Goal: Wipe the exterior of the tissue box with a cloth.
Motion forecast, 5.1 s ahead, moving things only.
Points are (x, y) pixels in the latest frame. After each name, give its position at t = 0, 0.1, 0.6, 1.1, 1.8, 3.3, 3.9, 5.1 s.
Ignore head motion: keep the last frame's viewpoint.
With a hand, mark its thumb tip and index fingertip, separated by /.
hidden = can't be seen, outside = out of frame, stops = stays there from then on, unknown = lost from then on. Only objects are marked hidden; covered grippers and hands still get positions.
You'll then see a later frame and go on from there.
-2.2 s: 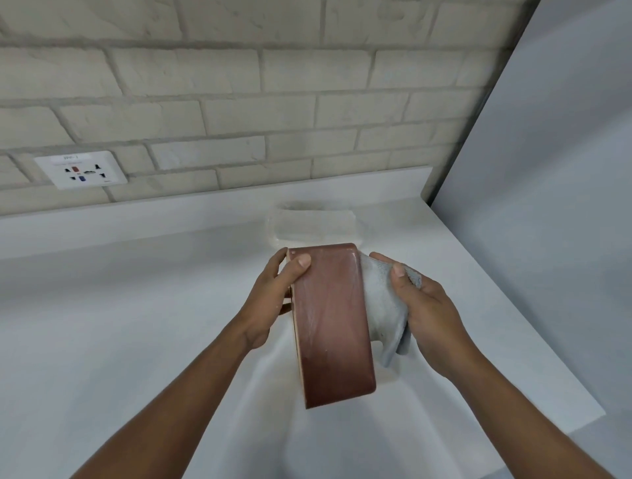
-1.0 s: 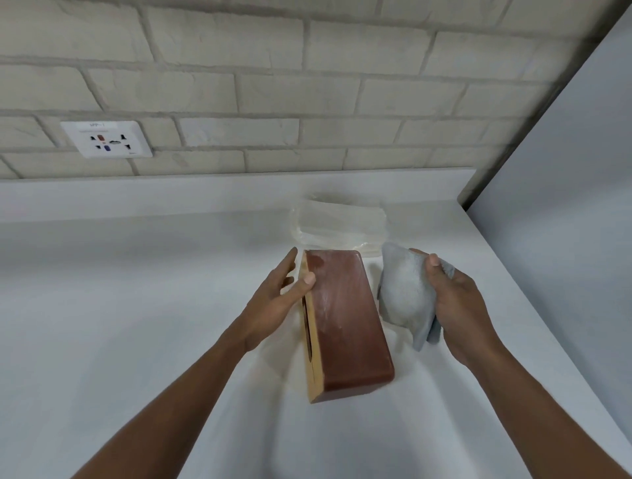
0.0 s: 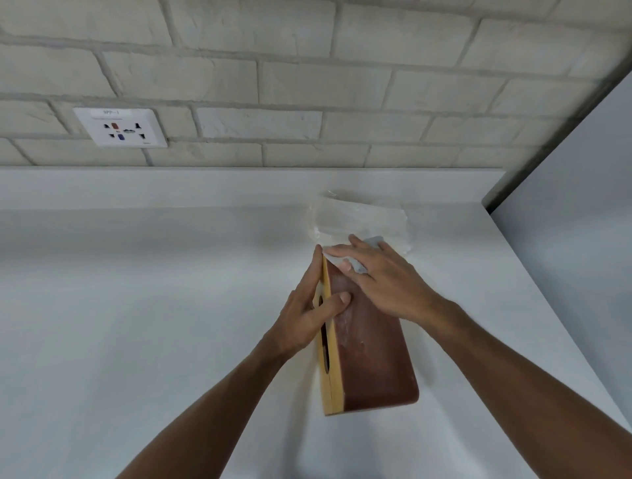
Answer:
grey cloth: (357, 259) (355, 261) (357, 265) (365, 272) (363, 268) (356, 265) (383, 267) (391, 293)
right hand: (342, 257)/(327, 245) (343, 259)/(329, 247) (344, 265)/(331, 246) (355, 272)/(344, 250) (354, 270)/(341, 250) (342, 268)/(329, 258) (371, 263)/(358, 249) (394, 308)/(378, 283)

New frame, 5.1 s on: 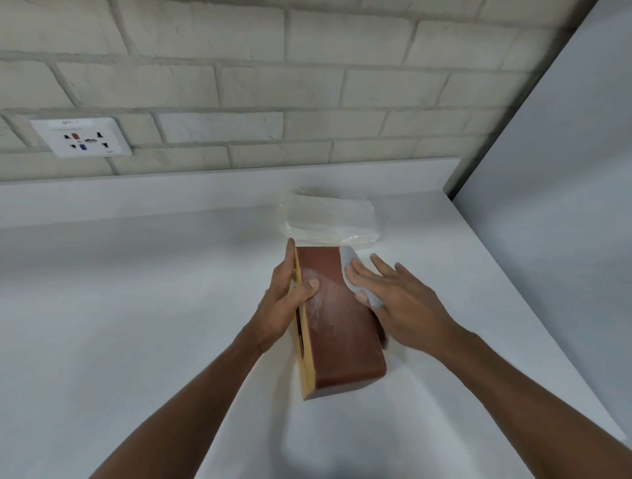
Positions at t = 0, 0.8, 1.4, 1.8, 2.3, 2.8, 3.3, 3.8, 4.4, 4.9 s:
grey cloth: (357, 275) (328, 249) (328, 245) (364, 261) (330, 263) (330, 259) (328, 266) (334, 268) (344, 279) (351, 268)
left hand: (316, 280)/(294, 236) (319, 276)/(299, 236) (320, 275)/(298, 233) (317, 317)/(280, 251) (321, 316)/(304, 252) (323, 316)/(300, 248) (324, 314)/(308, 250) (324, 316)/(301, 247) stops
right hand: (360, 288)/(345, 267) (322, 271)/(301, 254) (321, 268)/(304, 249) (355, 249)/(341, 229) (322, 284)/(310, 260) (329, 279)/(312, 260) (323, 298)/(303, 278) (335, 301)/(315, 280) (352, 310)/(335, 284) (357, 286)/(342, 265)

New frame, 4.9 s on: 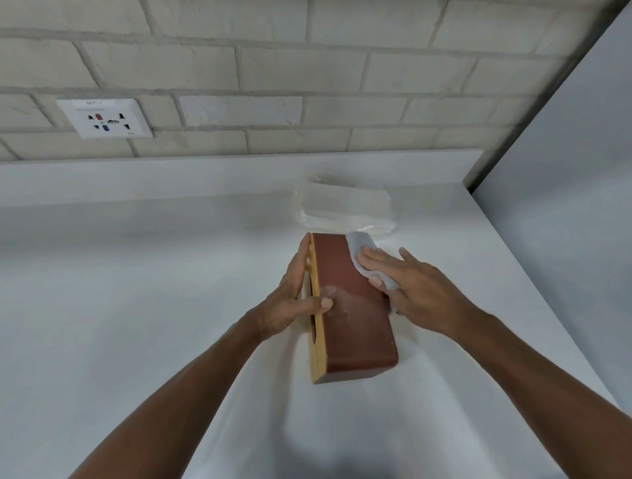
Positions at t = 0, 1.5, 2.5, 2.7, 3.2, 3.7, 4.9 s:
brown tissue box with wooden lid: (351, 307) (350, 313) (351, 311) (349, 317) (339, 325) (341, 323) (349, 315)
grey cloth: (366, 257) (351, 261) (364, 272) (359, 278) (357, 284) (357, 275) (368, 290)
left hand: (337, 300)/(313, 232) (336, 303)/(317, 237) (336, 301)/(319, 237) (335, 300)/(316, 236) (325, 257)/(321, 236) (324, 258)/(324, 236) (325, 261)/(328, 237)
right hand: (372, 275)/(357, 253) (352, 284)/(331, 266) (370, 296)/(354, 272) (358, 310)/(341, 286) (348, 327)/(327, 299) (352, 310)/(334, 284) (375, 315)/(356, 290)

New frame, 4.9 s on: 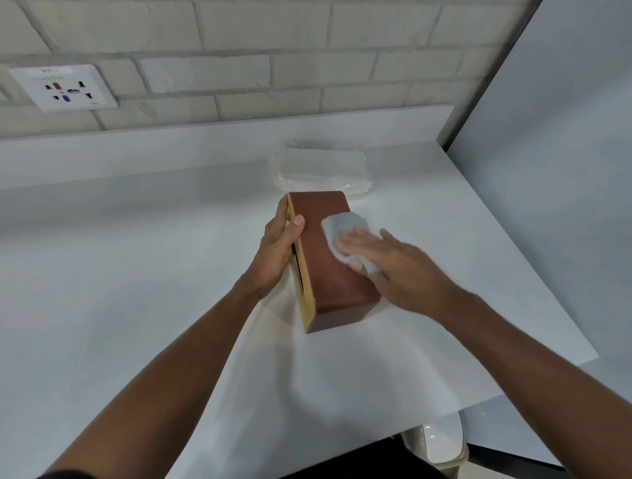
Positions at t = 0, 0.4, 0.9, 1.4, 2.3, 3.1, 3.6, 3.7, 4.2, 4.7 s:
brown tissue box with wooden lid: (331, 265) (318, 281) (326, 264) (324, 273) (327, 269) (322, 227) (322, 278) (318, 272) (327, 264) (324, 266)
grey cloth: (346, 237) (339, 244) (350, 257) (339, 238) (343, 240) (340, 260) (336, 240) (341, 252) (346, 244) (344, 244)
left hand: (304, 215)/(305, 194) (303, 215)/(306, 195) (303, 217)/(306, 199) (305, 216)/(308, 200) (317, 254)/(291, 201) (300, 245)/(306, 216) (302, 243)/(308, 215) (301, 243)/(308, 216) (303, 244)/(311, 213) (305, 244)/(307, 210)
right hand: (354, 259)/(335, 239) (331, 279)/(313, 257) (360, 289)/(340, 267) (333, 265)/(319, 246) (340, 267)/(331, 247) (341, 303)/(320, 281) (341, 272)/(328, 251) (345, 287)/(332, 267) (358, 267)/(343, 247) (343, 275)/(335, 253)

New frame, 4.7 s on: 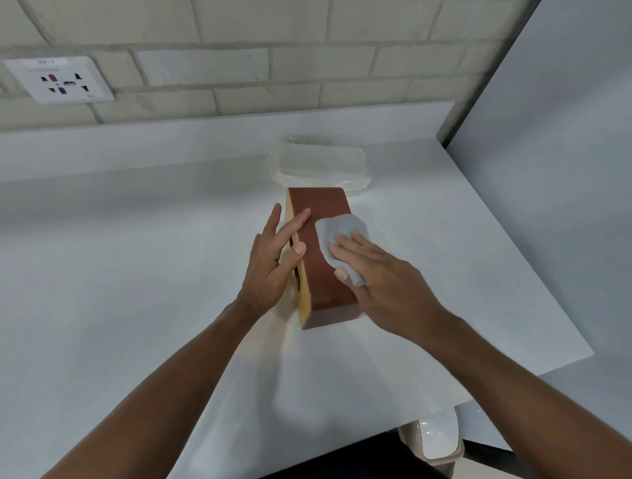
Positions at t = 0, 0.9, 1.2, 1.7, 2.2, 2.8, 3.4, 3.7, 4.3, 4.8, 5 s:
brown tissue box with wooden lid: (321, 262) (324, 259) (325, 264) (325, 267) (330, 258) (320, 237) (325, 257) (322, 256) (320, 273) (327, 257) (329, 257)
grey cloth: (341, 240) (346, 246) (344, 251) (338, 247) (348, 230) (345, 264) (357, 276) (354, 266) (340, 249) (360, 282) (353, 239)
left hand: (302, 239)/(304, 205) (313, 253)/(291, 214) (318, 252)/(276, 214) (319, 252)/(278, 213) (314, 250)/(278, 216) (312, 248)/(282, 214) stops
right hand: (340, 270)/(332, 248) (340, 252)/(334, 250) (332, 248)/(339, 252) (332, 247)/(336, 251) (350, 239)/(349, 242) (347, 302)/(330, 271) (373, 306)/(357, 273) (363, 294)/(356, 263) (336, 282)/(322, 257) (370, 312)/(359, 282) (361, 253)/(352, 231)

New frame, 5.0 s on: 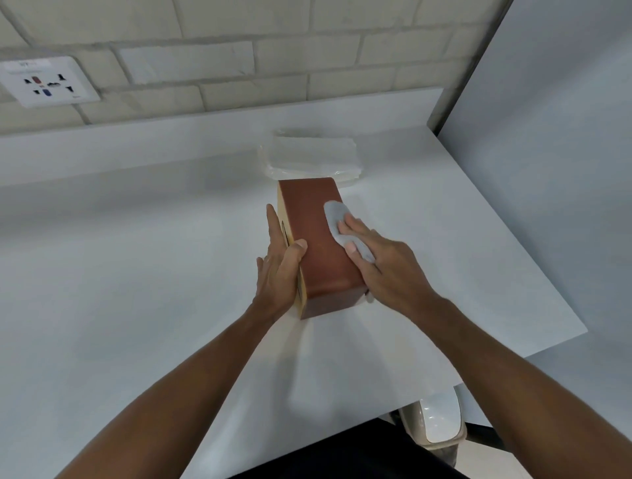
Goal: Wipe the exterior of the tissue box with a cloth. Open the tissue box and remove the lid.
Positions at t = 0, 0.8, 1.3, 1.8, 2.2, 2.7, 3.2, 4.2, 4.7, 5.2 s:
brown tissue box with wooden lid: (321, 247) (319, 244) (326, 226) (349, 207) (341, 207) (329, 210) (334, 207) (315, 248) (331, 251) (331, 251)
grey cloth: (344, 227) (390, 262) (382, 259) (414, 201) (398, 188) (346, 154) (385, 177) (427, 189) (331, 163) (168, 228)
left hand: (300, 237)/(270, 203) (319, 339)/(301, 244) (314, 301)/(303, 210) (344, 263)/(301, 134) (340, 269)/(288, 130) (337, 255)/(288, 134) (326, 257)/(298, 143) (391, 273)/(368, 187) (307, 145)/(306, 126) (128, 200)/(139, 195)
right hand: (352, 241)/(342, 220) (408, 248)/(385, 264) (388, 220)/(369, 235) (414, 148)/(396, 166) (385, 142)/(365, 160) (340, 185)/(330, 150) (397, 139)/(378, 170) (452, 157)/(435, 159) (338, 118)/(328, 114) (194, 200)/(200, 195)

